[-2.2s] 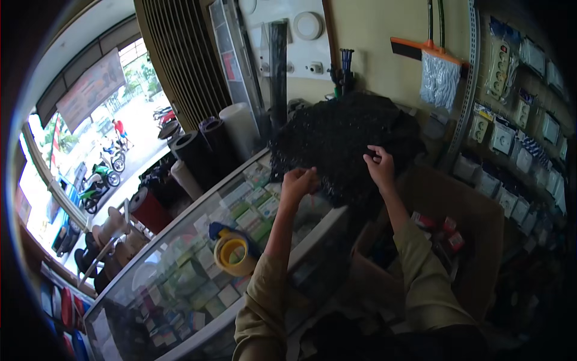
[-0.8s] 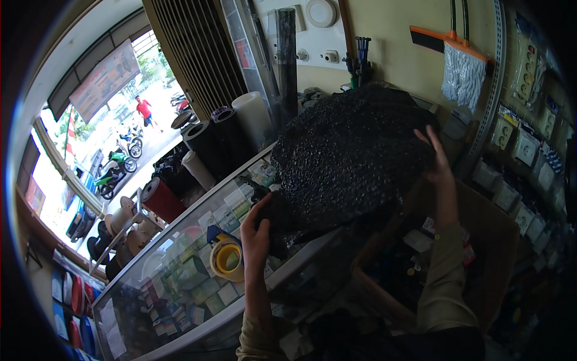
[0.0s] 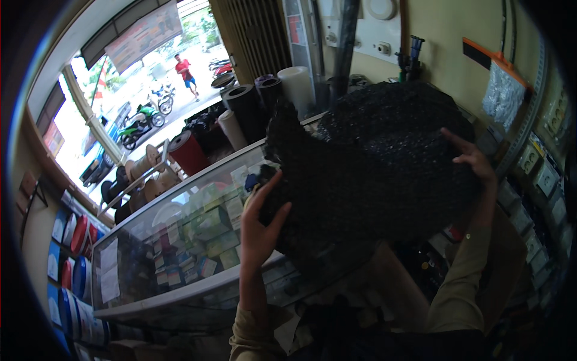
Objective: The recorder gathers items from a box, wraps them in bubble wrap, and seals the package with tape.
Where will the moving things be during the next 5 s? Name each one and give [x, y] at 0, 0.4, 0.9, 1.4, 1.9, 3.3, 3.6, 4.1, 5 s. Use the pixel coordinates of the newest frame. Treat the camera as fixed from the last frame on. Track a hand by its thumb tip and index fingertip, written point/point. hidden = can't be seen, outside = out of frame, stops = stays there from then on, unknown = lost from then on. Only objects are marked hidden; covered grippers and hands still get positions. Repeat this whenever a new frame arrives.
black bubble wrap sheet: [365, 188] [254, 218] [176, 245] [176, 250] [185, 250] [230, 200] stops
left hand: [290, 209]/[280, 175] [155, 249]/[138, 223] [131, 272]/[123, 258] [151, 256]/[144, 239] [168, 259]/[161, 240] [452, 265]/[450, 262] [444, 256]/[442, 253] [422, 244]/[417, 236] [448, 227]/[446, 238]
right hand: [458, 168]/[441, 135] [376, 184]/[350, 140] [221, 222]/[203, 207] [185, 250]/[183, 230] [194, 251]/[194, 232] [471, 283]/[472, 270] [465, 288]/[468, 276] [440, 259]/[447, 252] [477, 268]/[490, 265]

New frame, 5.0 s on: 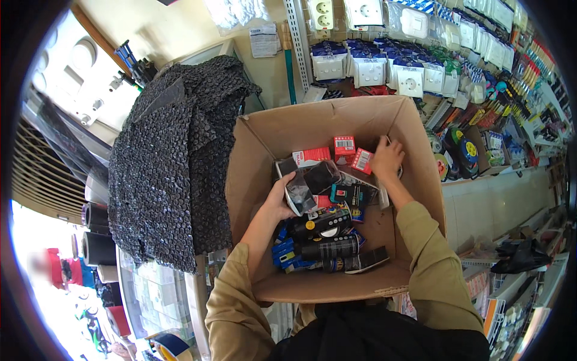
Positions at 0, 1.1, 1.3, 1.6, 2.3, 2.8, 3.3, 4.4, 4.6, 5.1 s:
white socket with black back box: [296, 188] [290, 184] [286, 186] [290, 187] [289, 202] [301, 202] hidden hidden hidden hidden
white switch with black back box: [391, 160] [382, 159] [380, 160] [381, 162] [377, 162] [331, 177] [295, 186] [284, 248] [276, 275] outside
white switch with black back box: [382, 197] [382, 197] [382, 197] [382, 197] [382, 197] [381, 191] [380, 186] [376, 150] [374, 141] outside
left hand: [293, 174]/[305, 181] [296, 176]/[282, 184] [307, 183]/[270, 182] [303, 176]/[275, 183] [293, 191]/[287, 201] [299, 179]/[291, 183] [291, 171]/[292, 177] [256, 239]/[286, 220] [236, 272]/[269, 240] outside
right hand: [370, 157]/[380, 141] [365, 176]/[391, 158] [367, 173]/[389, 157] [371, 169]/[379, 163] [376, 157]/[379, 162] [324, 179]/[322, 172] [382, 184]/[386, 179] [365, 152]/[370, 145] [372, 115]/[370, 108] [217, 309]/[211, 314]

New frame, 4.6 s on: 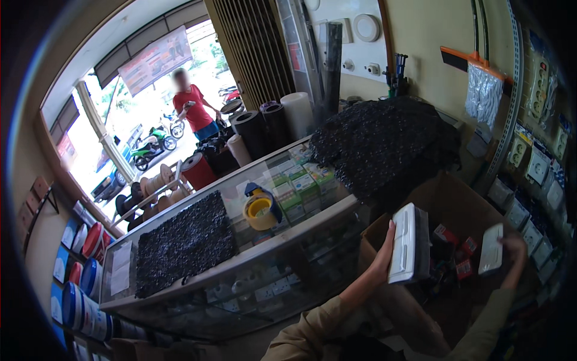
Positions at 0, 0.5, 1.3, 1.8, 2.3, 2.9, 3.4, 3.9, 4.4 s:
black bubble wrap sheet: [185, 244] [185, 244] [185, 244] [185, 244] [185, 244] [185, 244] [194, 254] [161, 257] [168, 259]
white switch with black back box: [408, 244] [291, 270] [152, 263] [161, 245] [169, 248] [166, 246] [160, 243] [165, 234] hidden
white switch with black back box: [490, 249] [354, 239] [153, 254] [160, 239] [156, 237] [145, 234] [145, 234] [145, 234] hidden
left hand: [390, 222]/[419, 228] [263, 252]/[308, 249] [133, 248]/[153, 241] [147, 230]/[162, 229] [155, 238]/[165, 239] [155, 241]/[157, 238] [164, 232]/[159, 220] [174, 236]/[168, 226] [156, 228]/[161, 230]
right hand: [500, 237]/[500, 234] [386, 213]/[366, 216] [168, 231]/[164, 240] [167, 226]/[176, 224] [175, 231]/[189, 225] [197, 218]/[207, 208] [223, 223]/[236, 218] [160, 227]/[166, 223] [156, 246]/[165, 232]

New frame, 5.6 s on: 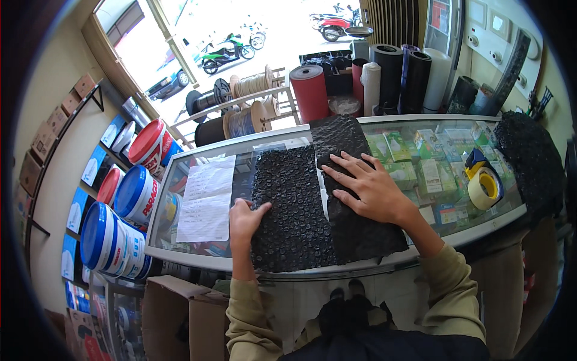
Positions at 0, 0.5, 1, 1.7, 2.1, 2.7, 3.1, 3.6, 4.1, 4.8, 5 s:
black bubble wrap sheet: [325, 203] [339, 193] [337, 186] [353, 189] [355, 191] [360, 195] [366, 189] [377, 181] [379, 181] [389, 173] [385, 170]
left hand: [261, 202]/[245, 204] [343, 152]/[332, 154] [380, 170]/[358, 165] [364, 218]/[365, 191] [352, 223]/[341, 164] [334, 218]/[297, 179] [378, 204]/[365, 166] [386, 200]/[379, 174] [385, 200]/[390, 178] [388, 131]/[381, 132] [384, 125]/[376, 127]
right hand: [336, 194]/[327, 168] [338, 193]/[340, 161] [363, 184]/[382, 143] [390, 210]/[365, 157] [376, 224]/[370, 184] [376, 225]/[371, 190] [391, 212]/[392, 182] [399, 207]/[400, 180] [398, 209]/[404, 190] [396, 179]/[399, 151] [397, 181]/[401, 155]

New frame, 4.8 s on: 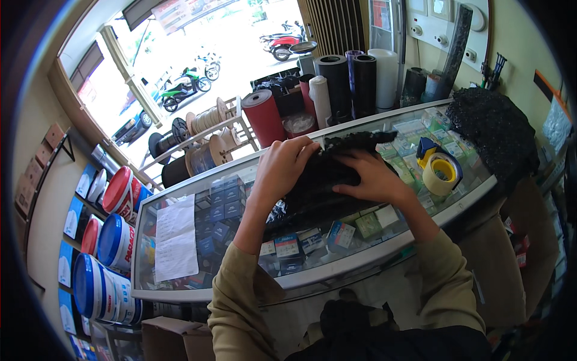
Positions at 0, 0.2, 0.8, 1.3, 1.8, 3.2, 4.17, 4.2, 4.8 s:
black bubble wrap sheet: [326, 185] [322, 183] [322, 193] [326, 204] [321, 202] [317, 197] [304, 201] [304, 202] [311, 205]
left hand: [313, 147]/[310, 149] [308, 142]/[304, 145] [326, 176]/[324, 178] [315, 205]/[322, 193] [306, 190]/[297, 183] [275, 189]/[273, 174] [326, 223]/[329, 196] [325, 227]/[329, 200] [317, 234]/[312, 201]
right hand: [335, 189]/[335, 161] [337, 191]/[339, 165] [350, 204]/[352, 189] [347, 203]/[342, 188] [337, 185]/[335, 170] [332, 186]/[334, 165] [319, 242]/[331, 219] [324, 242]/[333, 215] [332, 230]/[326, 204]

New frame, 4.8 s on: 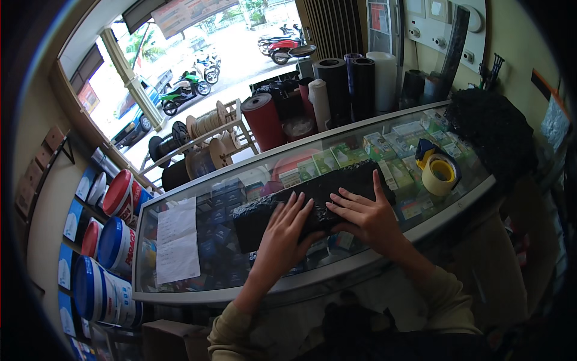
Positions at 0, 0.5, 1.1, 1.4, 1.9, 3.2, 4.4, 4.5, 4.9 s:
black bubble wrap sheet: [313, 206] [327, 197] [336, 194] [332, 195] [335, 200] [328, 208] [320, 218] stops
blue and yellow tape dispenser: [437, 169] [437, 169] [437, 169] [437, 169] [432, 167] [397, 160] [389, 196] [391, 196] [390, 207]
left hand: [320, 234]/[314, 202] [345, 217]/[348, 198] [343, 218]/[339, 184] [344, 217]/[338, 187] [351, 223]/[343, 192] [353, 207]/[343, 189] [351, 155]/[346, 157] [351, 156]/[344, 158] [350, 163]/[343, 164]
right hand: [334, 231]/[329, 205] [361, 214]/[354, 190] [360, 216]/[356, 201] [433, 164]/[444, 159] [444, 164]/[445, 163] [430, 158]/[402, 163] [419, 182]/[397, 184] [419, 183]/[396, 186] [420, 197]/[392, 196]

